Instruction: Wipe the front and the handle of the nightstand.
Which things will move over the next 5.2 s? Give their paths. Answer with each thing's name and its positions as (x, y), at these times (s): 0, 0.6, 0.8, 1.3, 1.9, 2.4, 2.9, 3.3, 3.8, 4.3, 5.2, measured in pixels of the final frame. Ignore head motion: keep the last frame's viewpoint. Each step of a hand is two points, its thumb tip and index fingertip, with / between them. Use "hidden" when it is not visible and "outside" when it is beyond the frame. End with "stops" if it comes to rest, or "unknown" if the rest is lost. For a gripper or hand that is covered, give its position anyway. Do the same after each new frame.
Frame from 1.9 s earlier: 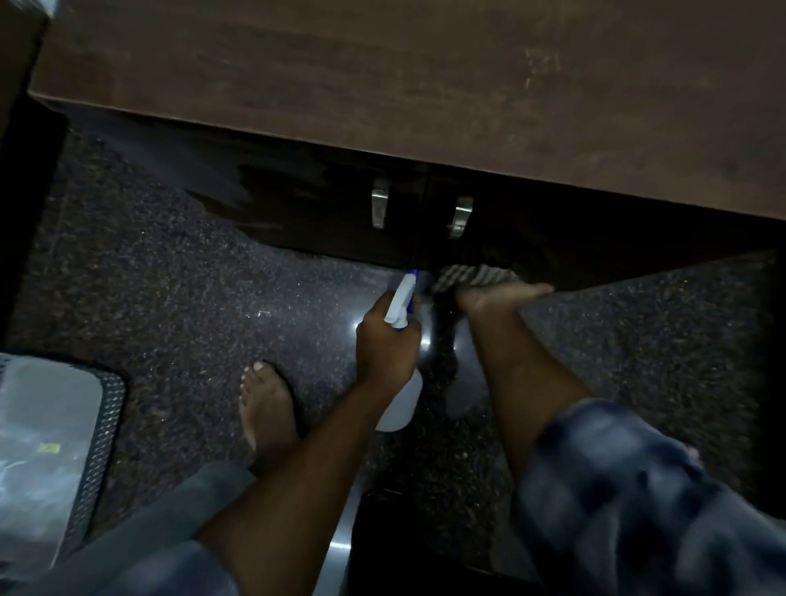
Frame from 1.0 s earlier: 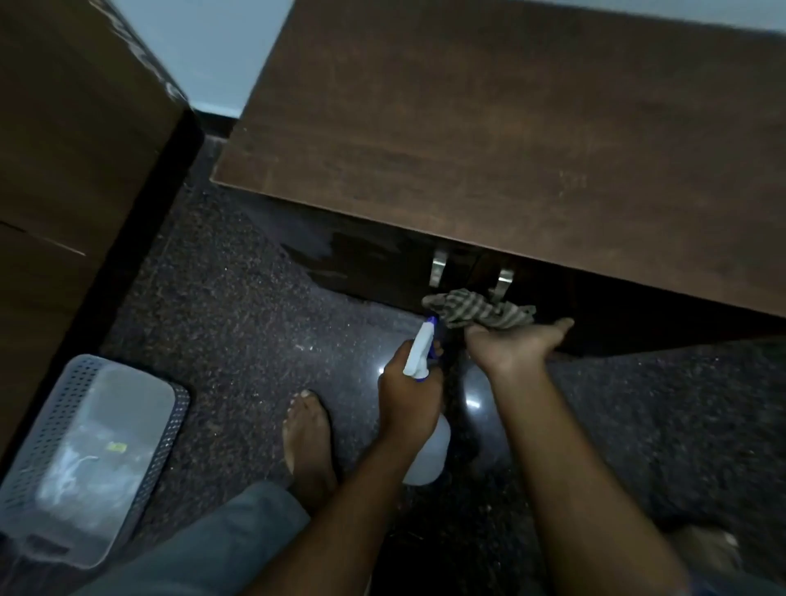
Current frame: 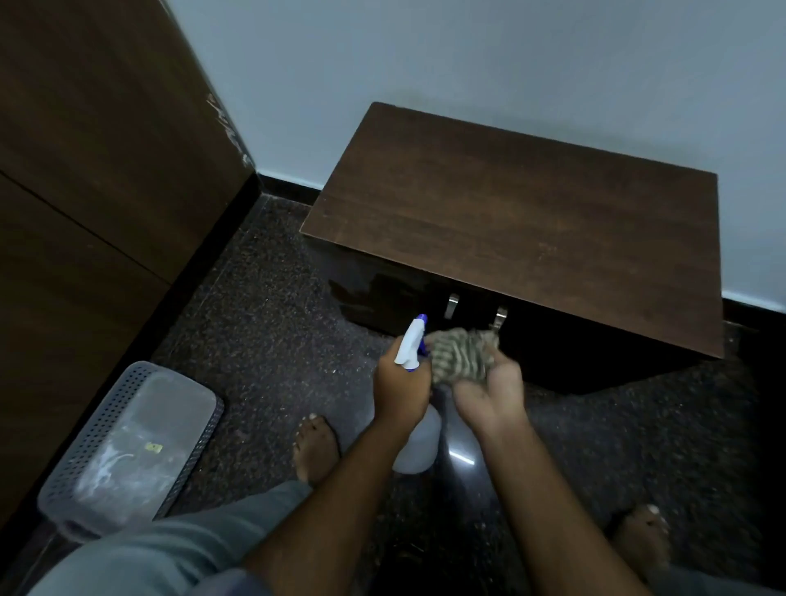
white spray bottle with blue trigger: (414, 399) (399, 415) (394, 411) (411, 425) (400, 405) (389, 392) (395, 388) (387, 389) (381, 370) (366, 371) (343, 372)
green checked cloth: (461, 355) (443, 300) (447, 305) (474, 394) (441, 339) (429, 337) (523, 325) (421, 278) (454, 290) (407, 291) (368, 285)
left hand: (421, 367)/(429, 323) (407, 382)/(409, 354) (402, 374)/(403, 347) (424, 387)/(424, 355) (408, 380)/(411, 355) (395, 368)/(391, 338) (395, 356)/(401, 338) (383, 358)/(369, 315) (376, 335)/(379, 318) (365, 343)/(353, 310) (333, 343)/(330, 310)
right hand: (480, 346)/(460, 335) (468, 306)/(461, 290) (474, 304)/(462, 286) (484, 382)/(468, 376) (447, 331)/(441, 325) (440, 338)/(429, 327) (505, 329)/(532, 312) (415, 307)/(395, 285) (454, 342)/(434, 319) (426, 314)/(409, 298) (389, 303)/(379, 285)

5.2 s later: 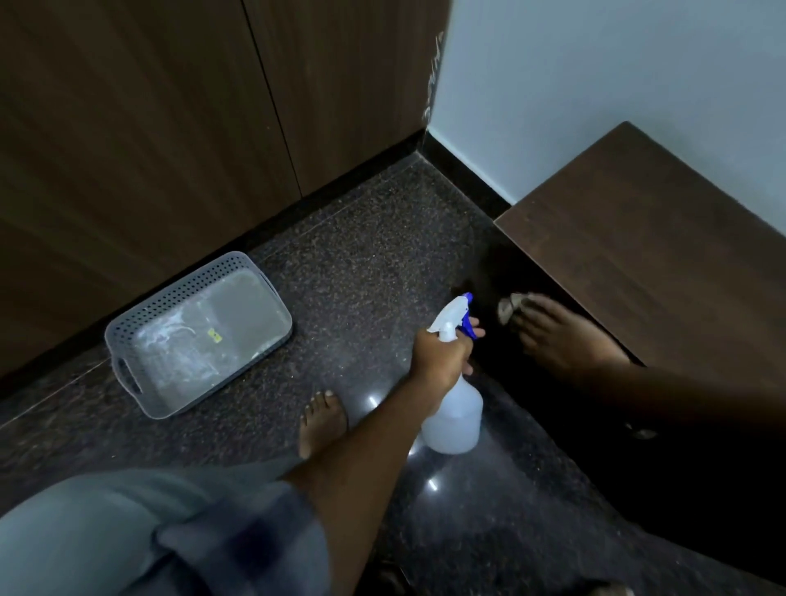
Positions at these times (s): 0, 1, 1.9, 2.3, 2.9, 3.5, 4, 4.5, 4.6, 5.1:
white spray bottle with blue trigger: (452, 385) (436, 380) (427, 373) (432, 385) (425, 374) (424, 363) (416, 366) (416, 382) (416, 386) (422, 389)
green checked cloth: (516, 308) (526, 300) (490, 318) (469, 264) (452, 314) (449, 298) (457, 309) (497, 353) (494, 334) (442, 302)
left hand: (459, 350)/(468, 313) (444, 353)/(460, 336) (435, 348)/(443, 320) (440, 361)/(451, 336) (428, 347)/(437, 324) (425, 339)/(432, 317) (417, 340)/(422, 316) (422, 356)/(435, 332) (422, 361)/(435, 339) (425, 361)/(431, 334)
right hand: (534, 341)/(524, 314) (540, 358)/(521, 323) (503, 355)/(491, 329) (469, 310)/(465, 284) (466, 347)/(455, 324) (458, 336)/(450, 311) (470, 344)/(461, 320) (507, 391)/(489, 366) (504, 371)/(493, 343) (455, 336)/(443, 316)

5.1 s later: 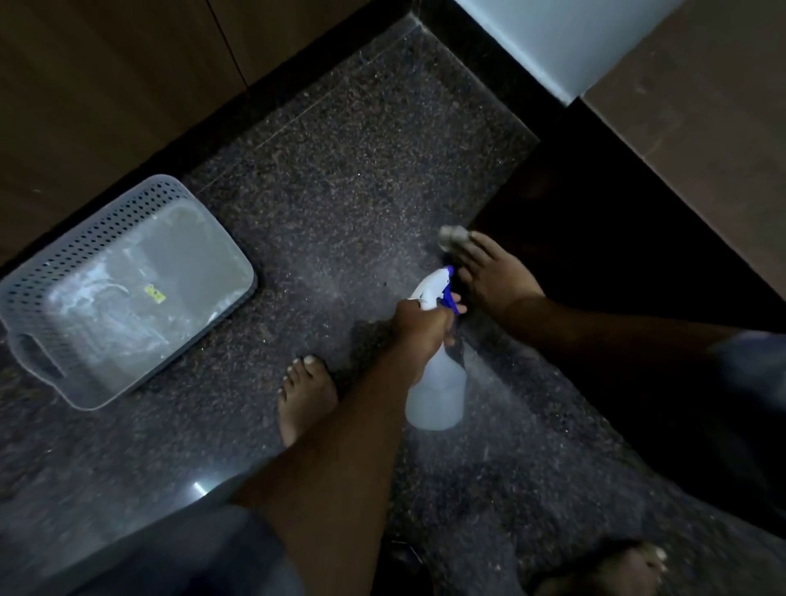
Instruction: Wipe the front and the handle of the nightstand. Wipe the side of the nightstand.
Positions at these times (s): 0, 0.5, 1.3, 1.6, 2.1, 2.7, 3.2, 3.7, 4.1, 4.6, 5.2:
white spray bottle with blue trigger: (435, 360) (455, 398) (547, 444) (634, 549) (647, 522) outside outside outside outside (664, 245) (555, 125)
green checked cloth: (456, 238) (569, 364) (705, 423) (764, 537) (771, 417) outside outside outside outside outside outside
left hand: (438, 325)/(444, 285) (469, 365)/(488, 326) (586, 412)/(639, 393) (697, 528)/(759, 529) (712, 479)/outside outside outside outside outside outside (658, 65)/(697, 72)
right hand: (473, 284)/(457, 256) (597, 397)/(566, 365) (714, 485)/(688, 443) (767, 525)/(750, 495) outside outside outside outside outside outside outside

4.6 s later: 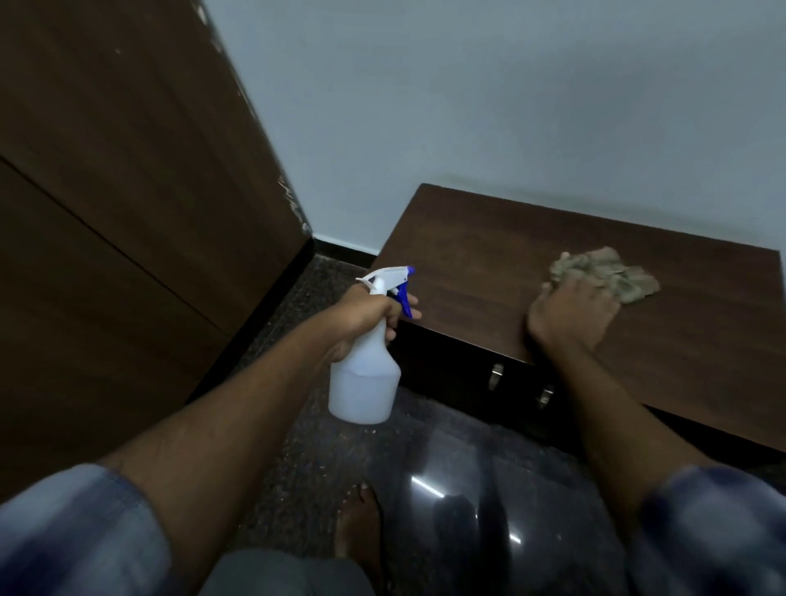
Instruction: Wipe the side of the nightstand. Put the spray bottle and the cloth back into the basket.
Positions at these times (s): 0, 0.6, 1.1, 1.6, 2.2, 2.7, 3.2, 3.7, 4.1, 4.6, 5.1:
white spray bottle with blue trigger: (367, 355) (327, 329) (356, 285) (449, 294) (431, 342) (303, 339) (238, 269) hidden hidden hidden hidden
green checked cloth: (602, 276) (481, 222) (414, 207) (646, 231) (710, 353) (398, 264) (457, 210) outside hidden hidden hidden
left hand: (389, 325)/(413, 307) (345, 302)/(369, 291) (378, 257)/(401, 254) (479, 269)/(505, 265) (459, 315)/(487, 305) (323, 308)/(350, 289) (247, 214)/(287, 175) unknown
right hand: (549, 288)/(569, 287) (466, 239)/(485, 229) (405, 231)/(404, 220) (632, 249)/(642, 227) (636, 363)/(675, 351) (380, 293)/(394, 264) (460, 179)/(443, 183) unknown

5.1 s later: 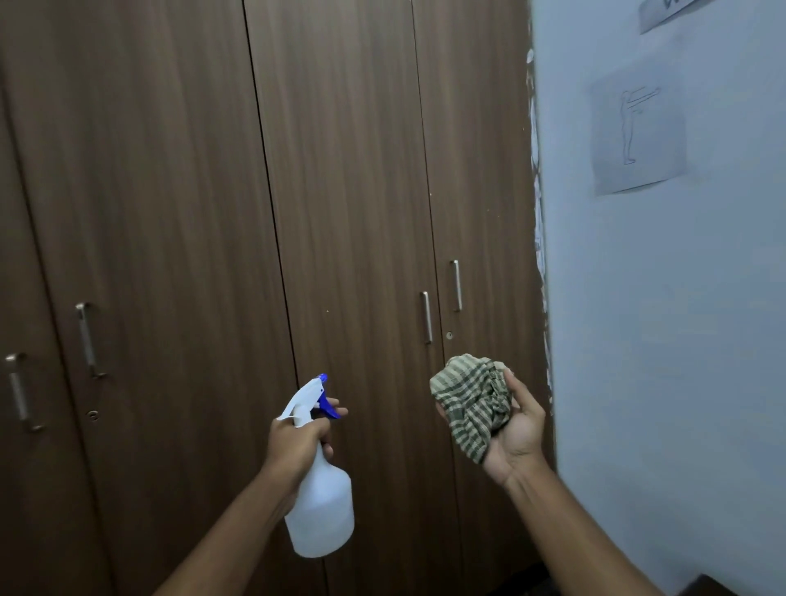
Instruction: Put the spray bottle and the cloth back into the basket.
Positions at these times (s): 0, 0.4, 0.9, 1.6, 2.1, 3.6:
white spray bottle with blue trigger: (316, 478) (263, 492) (269, 543) (315, 573) outside outside
green checked cloth: (472, 403) (412, 410) (403, 469) (408, 520) outside outside
left hand: (323, 435)/(335, 408) (273, 451)/(283, 421) (280, 500)/(287, 474) (321, 538)/(326, 518) outside outside
right hand: (496, 371)/(463, 369) (437, 376)/(407, 378) (429, 430)/(391, 437) (434, 482)/(400, 493) outside outside

